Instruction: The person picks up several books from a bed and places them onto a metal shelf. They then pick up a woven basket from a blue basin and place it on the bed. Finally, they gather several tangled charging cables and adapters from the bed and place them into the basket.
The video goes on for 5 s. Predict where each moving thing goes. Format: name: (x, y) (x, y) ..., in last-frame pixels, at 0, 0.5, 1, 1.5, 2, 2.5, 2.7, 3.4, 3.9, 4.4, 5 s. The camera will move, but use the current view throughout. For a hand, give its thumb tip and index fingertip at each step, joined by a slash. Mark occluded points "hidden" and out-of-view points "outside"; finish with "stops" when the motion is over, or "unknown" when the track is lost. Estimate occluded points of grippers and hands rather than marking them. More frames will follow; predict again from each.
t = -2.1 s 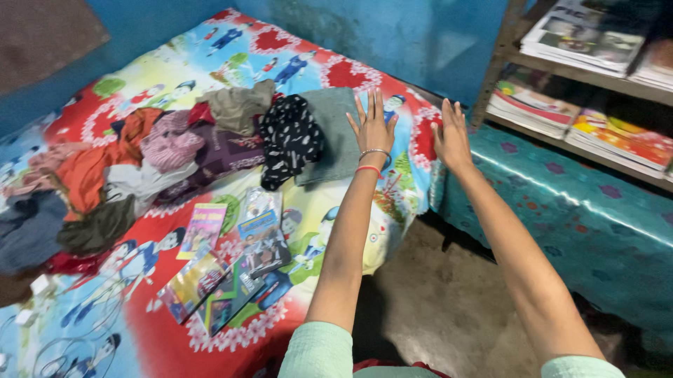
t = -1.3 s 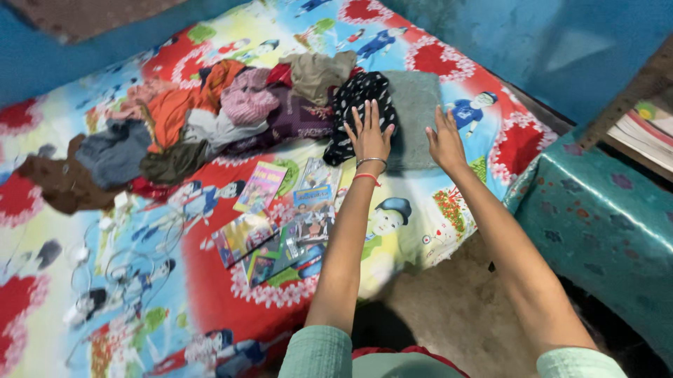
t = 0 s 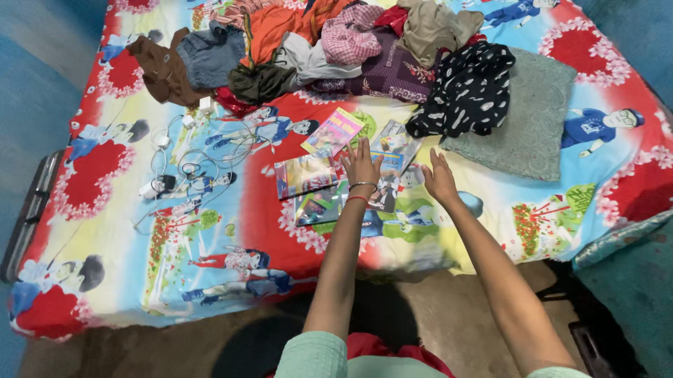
blue general knowledge book: (384, 181) (384, 181) (372, 177) (377, 182) (392, 161) (449, 143) (475, 141) (596, 166) outside outside hidden
left hand: (383, 156)/(365, 138) (364, 172)/(349, 155) (360, 193)/(348, 179) (366, 189)/(354, 190) (372, 173)/(375, 170) (417, 156)/(421, 148) (439, 154)/(443, 146) (547, 179)/(557, 168) (656, 235)/(671, 223) outside outside
right hand: (423, 166)/(433, 148) (393, 184)/(398, 166) (386, 194)/(396, 179) (383, 191)/(385, 192) (403, 182)/(408, 174) (456, 176)/(463, 164) (481, 179)/(490, 167) (599, 222)/(615, 211) outside outside unknown

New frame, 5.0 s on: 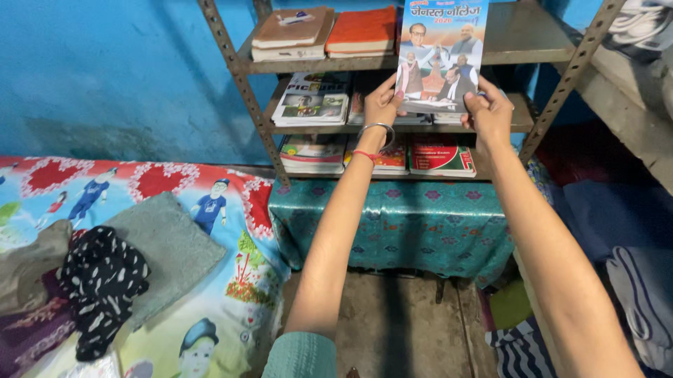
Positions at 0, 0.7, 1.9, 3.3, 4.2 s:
blue general knowledge book: (440, 55) (453, 8) (417, 27) (417, 27) hidden
left hand: (403, 91)/(399, 74) (427, 19)/outside (400, 48)/(406, 29) (254, 162)/(250, 147) (190, 229)/(182, 214)
right hand: (466, 94)/(470, 75) (488, 28)/(503, 3) (460, 43)/(468, 25) (295, 161)/(296, 147) (227, 216)/(226, 201)

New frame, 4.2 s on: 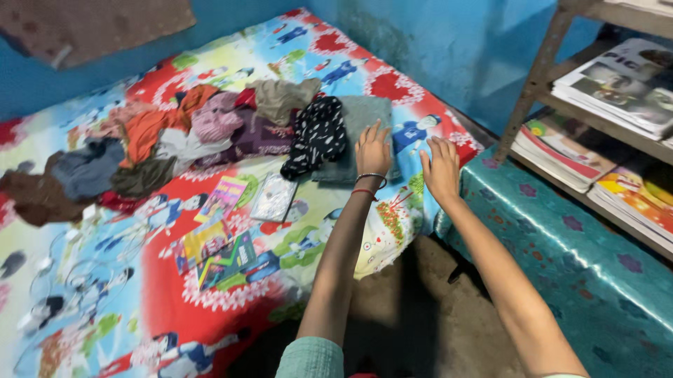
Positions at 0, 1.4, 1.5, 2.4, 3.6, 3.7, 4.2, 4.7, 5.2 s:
pink and yellow book: (221, 200) (221, 200) (221, 200) (221, 200) (241, 189) (251, 188) (268, 179) (306, 164) (352, 165)
left hand: (387, 145)/(389, 129) (240, 195)/(235, 184) (234, 199)/(230, 189) (242, 230)/(245, 220) (247, 238)/(243, 221) (251, 234)/(247, 229) (258, 188)/(267, 189) (301, 184)/(292, 165) (345, 182)/(342, 170)
right hand: (421, 154)/(429, 140) (274, 190)/(277, 181) (266, 193)/(269, 184) (251, 220)/(250, 211) (254, 202)/(254, 198) (263, 198)/(261, 193) (292, 175)/(285, 171) (330, 180)/(332, 176) (373, 179)/(373, 172)

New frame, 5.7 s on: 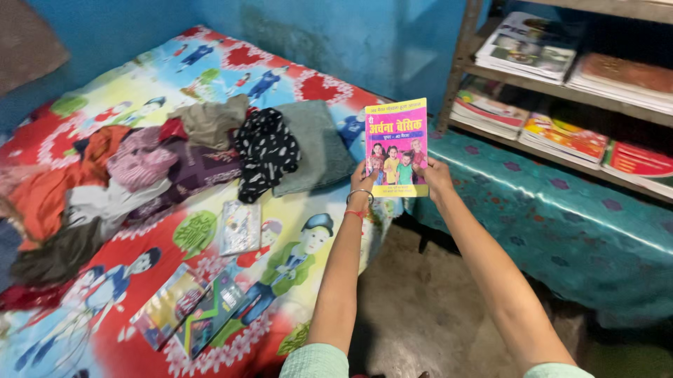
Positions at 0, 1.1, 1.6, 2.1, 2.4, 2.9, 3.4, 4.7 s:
pink and yellow book: (396, 148) (534, 139) (630, 124) outside outside outside outside outside
left hand: (379, 169)/(371, 155) (499, 156)/(499, 141) (582, 139)/(583, 122) (651, 152)/(655, 138) outside outside outside outside
right hand: (413, 165)/(411, 158) (548, 167)/(554, 152) (630, 183)/(647, 164) outside outside outside outside outside

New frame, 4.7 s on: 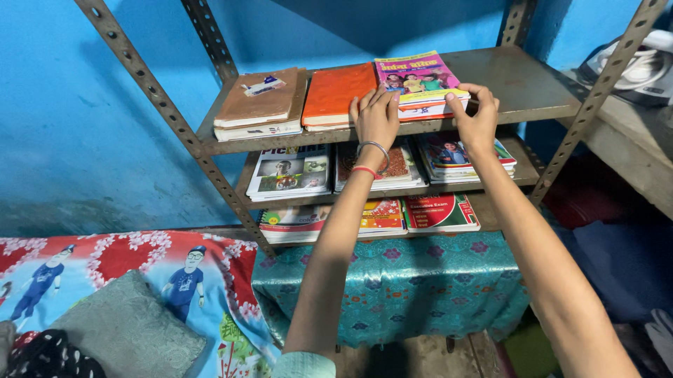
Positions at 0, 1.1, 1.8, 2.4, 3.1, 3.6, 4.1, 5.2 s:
pink and yellow book: (419, 80) (405, 87) (405, 87) (405, 87) hidden hidden hidden hidden
left hand: (396, 98)/(396, 94) (386, 167)/(362, 139) (322, 238)/(299, 214) (251, 275)/(222, 256) (173, 314)/(138, 298) (132, 350)/(91, 341) outside outside
right hand: (448, 97)/(461, 88) (420, 168)/(439, 146) (345, 239)/(362, 212) (258, 271)/(269, 244) (183, 308)/(192, 276) (137, 346)/(146, 314) outside/(117, 347) outside

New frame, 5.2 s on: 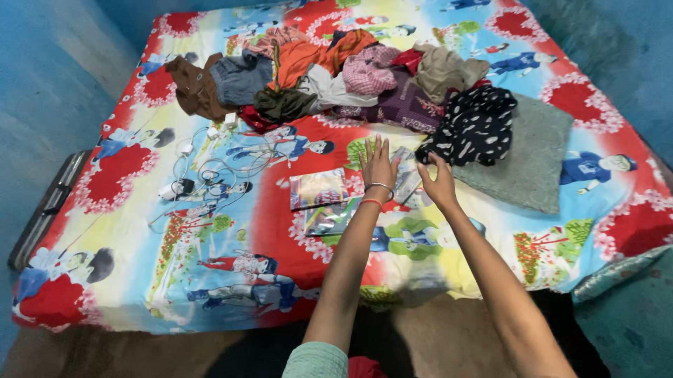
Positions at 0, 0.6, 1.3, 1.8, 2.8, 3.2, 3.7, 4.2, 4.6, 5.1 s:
dark green chemistry book: (330, 218) (330, 218) (317, 197) (370, 164) (497, 151) (539, 167) (638, 196) outside outside outside
left hand: (399, 159)/(385, 138) (359, 176)/(348, 164) (355, 180)/(356, 200) (388, 173)/(396, 182) (478, 174)/(477, 164) (507, 189)/(505, 176) (581, 214)/(580, 199) (666, 268)/(670, 249) outside outside
right hand: (419, 167)/(431, 155) (367, 187)/(379, 180) (353, 197)/(353, 203) (387, 176)/(387, 177) (502, 190)/(509, 184) (535, 210)/(549, 199) (611, 243)/(634, 235) outside outside outside

